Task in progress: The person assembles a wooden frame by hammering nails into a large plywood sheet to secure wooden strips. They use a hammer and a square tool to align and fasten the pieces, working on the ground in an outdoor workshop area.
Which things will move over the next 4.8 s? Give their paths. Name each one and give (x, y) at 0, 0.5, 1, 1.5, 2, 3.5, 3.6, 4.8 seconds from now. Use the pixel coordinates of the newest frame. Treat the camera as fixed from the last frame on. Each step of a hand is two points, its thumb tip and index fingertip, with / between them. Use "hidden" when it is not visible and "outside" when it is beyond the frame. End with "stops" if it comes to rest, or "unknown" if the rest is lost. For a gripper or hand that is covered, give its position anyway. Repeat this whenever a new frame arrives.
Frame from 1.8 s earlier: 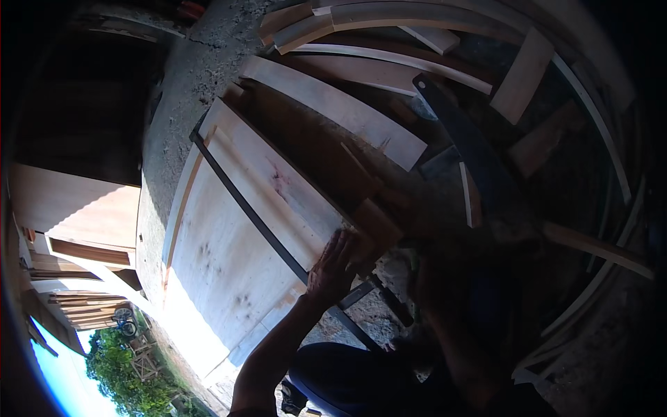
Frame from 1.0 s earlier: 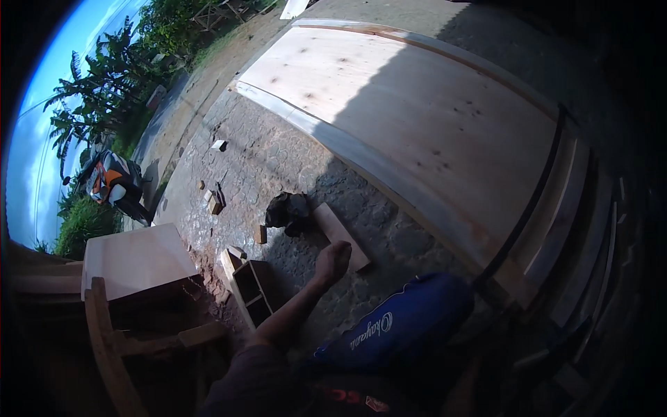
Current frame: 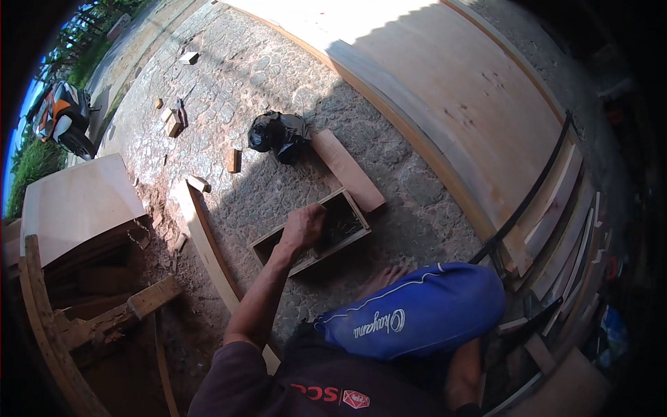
left hand: (324, 214)/(325, 212) (335, 221)/(336, 216) (331, 223)/(330, 222) (338, 218)/(336, 214) (327, 215)/(327, 214) (319, 217)/(324, 229) (320, 216)/(325, 229) (525, 226)/(532, 233)
right hand: (488, 304)/(495, 308) (485, 307)/(491, 312) (482, 305)/(486, 310) (481, 296)/(486, 302) (480, 290)/(484, 296) (480, 295)/(485, 300) (480, 295)/(485, 300) (505, 247)/(517, 245)

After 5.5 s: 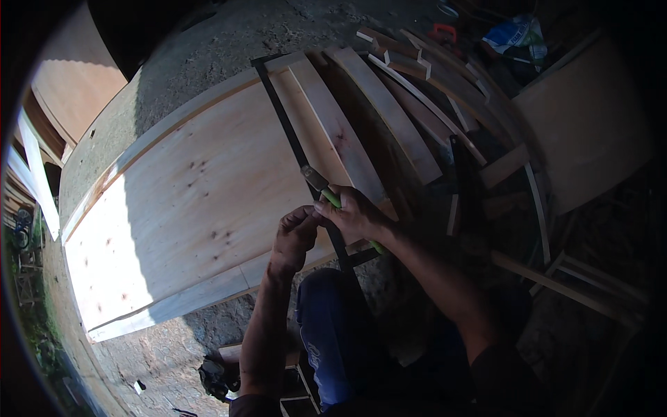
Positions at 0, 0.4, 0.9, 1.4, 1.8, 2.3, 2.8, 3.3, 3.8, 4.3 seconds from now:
hammer with green handle: (330, 196) (349, 166) (354, 177) (363, 170) (347, 185) (334, 185) (343, 191) (346, 188) (349, 188) (343, 181)
small metal nail: (312, 212) (338, 215) (353, 210) (354, 205) (355, 205) (352, 208) (353, 211) (354, 207) stops
small metal nail: hidden hidden (331, 225) (342, 222) (347, 220) (344, 222) (344, 222) (345, 222) (344, 224) hidden
left hand: (317, 213)/(324, 218) (332, 211)/(335, 212) (348, 208)/(351, 209) (358, 202)/(362, 203) (358, 203)/(361, 203) (359, 204)/(361, 204) (358, 205)/(362, 205) (361, 205)/(363, 205) (361, 206)/(364, 206) (368, 209)/(361, 204)
right hand: (315, 205)/(322, 207) (350, 180)/(351, 173) (368, 183)/(355, 171) (376, 172)/(357, 165) (366, 177)/(346, 179) (358, 177)/(345, 180) (358, 178)/(344, 183) (356, 174)/(341, 180) (360, 176)/(343, 179) (359, 172)/(342, 173)

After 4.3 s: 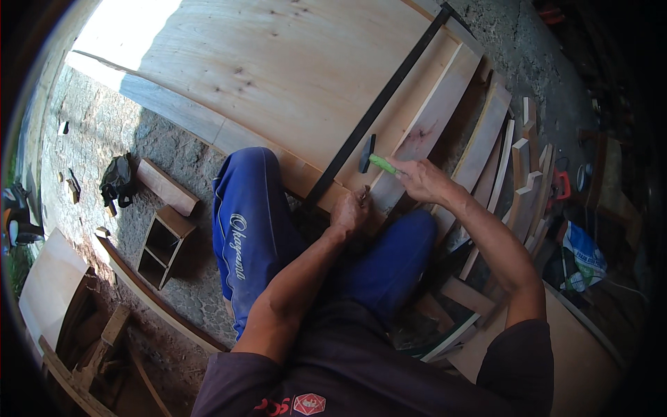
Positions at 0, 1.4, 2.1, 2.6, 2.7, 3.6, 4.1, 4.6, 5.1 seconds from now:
hammer with green handle: (382, 164) (391, 147) (415, 102) (384, 183) (397, 128) (379, 157) (387, 190) (427, 125) (388, 171)
left hand: (368, 198)/(368, 188) (335, 148)/(336, 145) (333, 149)/(333, 148) (334, 144)/(334, 143) (333, 147)/(334, 146) stops
right hand: (400, 176)/(390, 158) (412, 165)/(403, 142) (417, 139)/(416, 112) (405, 179)/(391, 153) (411, 160)/(404, 130) (402, 176)/(394, 145) (405, 190)/(396, 162) (411, 175)/(408, 144) (405, 188)/(400, 157)

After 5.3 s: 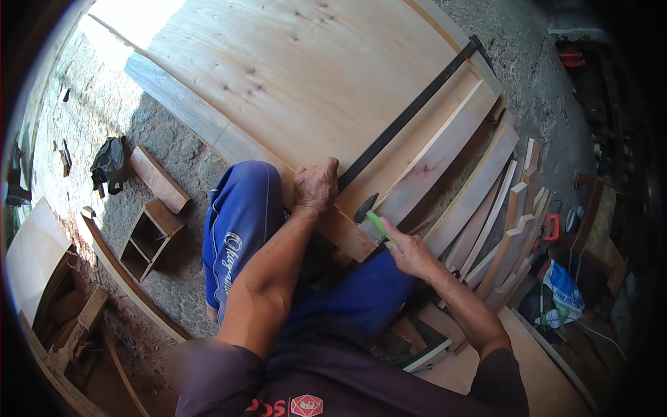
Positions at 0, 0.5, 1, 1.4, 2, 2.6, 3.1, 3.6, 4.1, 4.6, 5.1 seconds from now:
hammer with green handle: (378, 223) (416, 176) (388, 199) (405, 192) (412, 203) (426, 242) (403, 233) (398, 242) (389, 241) (400, 250) (400, 250)
small metal nail: hidden hidden hidden hidden hidden (409, 286) (391, 268) (394, 278) (380, 266) (379, 235) (386, 237)
left hand: (332, 168)/(333, 168) (330, 168)/(330, 168) (332, 166)/(331, 166) (330, 170)/(331, 170) (345, 153)/(353, 159) (398, 242)/(410, 241) (367, 240)/(375, 251) (374, 233)/(381, 237) (365, 248)/(366, 252) (366, 223)/(365, 215) (367, 227)/(368, 213)
right hand: (395, 230)/(392, 201) (398, 224)/(398, 192) (400, 219)/(402, 188) (394, 233)/(396, 202) (390, 226)/(394, 216) (400, 259)/(400, 256) (381, 249)/(380, 248) (371, 260)/(375, 258) (368, 252)/(366, 251) (387, 267)/(405, 255) (391, 272)/(406, 254)

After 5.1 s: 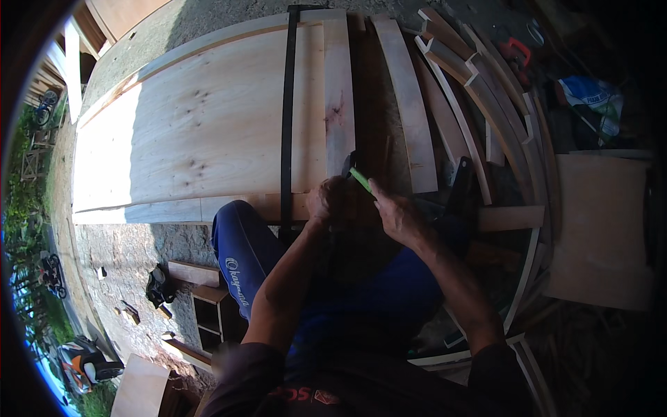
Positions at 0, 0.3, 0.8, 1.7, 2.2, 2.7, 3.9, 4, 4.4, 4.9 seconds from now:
hammer with green handle: (362, 179) (360, 180) (360, 180) (363, 170) (365, 119) (359, 167) (371, 119) (376, 104) (392, 89) (368, 146)
small metal nail: (347, 181) (344, 183) (344, 182) (342, 178) (337, 182) (334, 182) (334, 182) (334, 182) (334, 182) hidden
left hand: (343, 190)/(338, 180) (343, 190)/(340, 181) (346, 191)/(338, 184) (339, 179)/(335, 178) (345, 181)/(336, 180) (318, 183)/(319, 175) (320, 186)/(322, 181) (321, 186)/(323, 180) (322, 186)/(325, 179) (321, 181)/(323, 172)
right hand: (374, 204)/(370, 178) (377, 201)/(371, 178) (377, 200)/(370, 178) (379, 175)/(369, 156) (377, 148)/(371, 129) (378, 174)/(370, 157) (386, 161)/(379, 139) (386, 159)/(379, 137) (387, 148)/(382, 128) (391, 157)/(380, 137)

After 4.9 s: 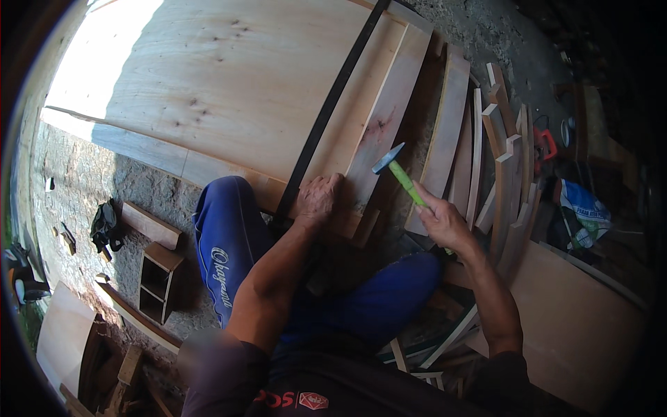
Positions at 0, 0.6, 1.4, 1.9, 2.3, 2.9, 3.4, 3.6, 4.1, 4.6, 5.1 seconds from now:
hammer with green handle: (405, 181) (389, 207) (485, 145) (380, 217) (464, 158) (394, 202) (377, 222) (424, 186) (369, 229) (365, 227) (370, 203)
left hand: (334, 183)/(340, 175) (337, 190)/(339, 183) (336, 187)/(337, 183) (338, 188)/(338, 182) (337, 188)/(337, 181) (334, 191)/(335, 188) (338, 184)/(337, 180) (334, 185)/(334, 181) (334, 188)/(335, 186) (335, 183)/(336, 179) (296, 147)/(331, 145)
right hand: (421, 205)/(420, 179) (407, 223)/(407, 194) (432, 198)/(445, 166) (399, 238)/(398, 206) (425, 214)/(438, 183) (396, 241)/(403, 208) (392, 241)/(401, 213) (404, 233)/(419, 203) (378, 256)/(383, 228) (373, 258)/(379, 232) (363, 224)/(377, 201)

